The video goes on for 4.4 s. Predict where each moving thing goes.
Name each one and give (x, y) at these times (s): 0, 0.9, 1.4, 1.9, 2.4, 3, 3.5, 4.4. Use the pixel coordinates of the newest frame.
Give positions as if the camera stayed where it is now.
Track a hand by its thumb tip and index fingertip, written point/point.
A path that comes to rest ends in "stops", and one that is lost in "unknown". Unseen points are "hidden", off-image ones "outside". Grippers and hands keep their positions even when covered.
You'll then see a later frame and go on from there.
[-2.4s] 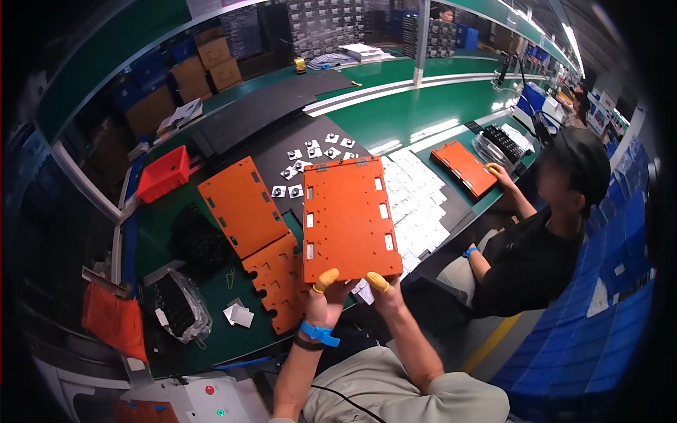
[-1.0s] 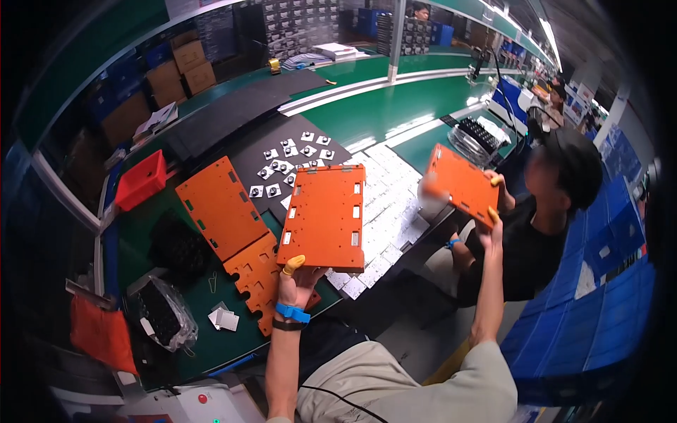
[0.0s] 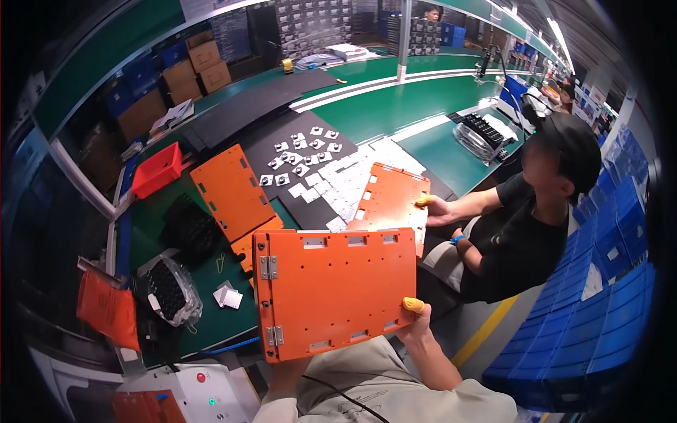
orange hinged fixture plate: (336, 292) (137, 329) outside outside hidden outside outside outside
left hand: (314, 329)/(307, 312) (184, 352)/(156, 350) outside unknown
right hand: (407, 303)/(389, 285) (229, 298)/(215, 290) outside outside unknown

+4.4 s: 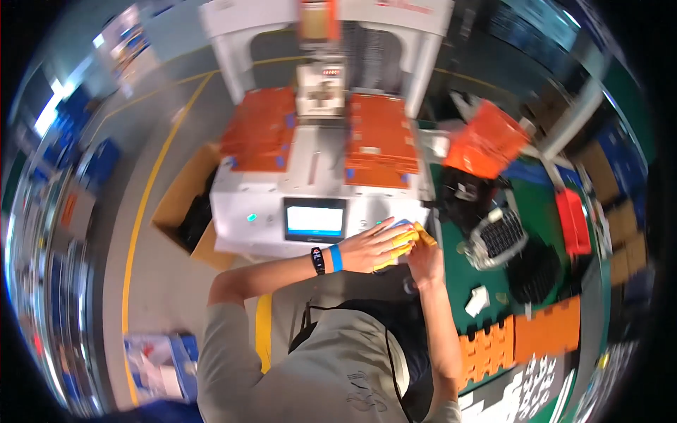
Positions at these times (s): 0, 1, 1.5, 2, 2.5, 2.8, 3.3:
stack of small white square boards: (477, 301) (477, 301) (482, 296) (472, 318) (473, 315) (466, 314) (460, 305)
left hand: (390, 260)/(409, 245) (474, 312)/(493, 290) (488, 303)/(487, 292) (486, 297)/(490, 313) (482, 300)/(487, 315) (478, 297)/(478, 313) (476, 289)/(476, 308)
right hand: (424, 234)/(414, 224) (480, 390)/(496, 384) (487, 357)/(500, 348) (462, 322)/(493, 307) (470, 315)/(493, 308) (462, 323)/(482, 310) (454, 312)/(475, 300)

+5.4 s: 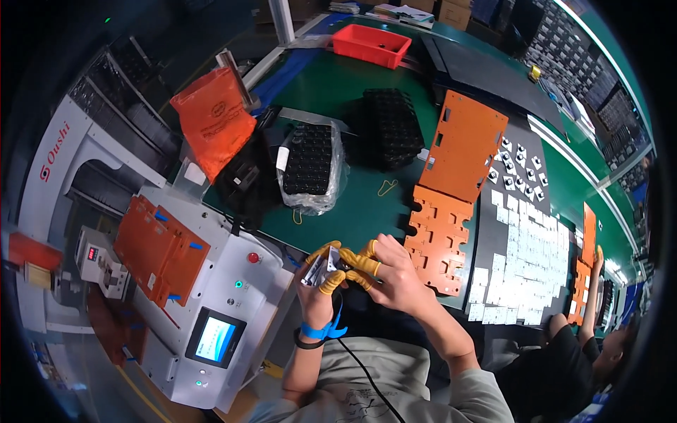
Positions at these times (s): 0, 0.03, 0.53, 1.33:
stack of small white square boards: (322, 268) (324, 265) (376, 258) (360, 259)
left hand: (342, 268)/(332, 246) (343, 266)/(336, 246) (398, 255)/(394, 243) (354, 246)/(371, 235)
right hand: (360, 276)/(352, 256) (362, 275)/(354, 254) (473, 239)/(472, 242) (433, 209)/(444, 212)

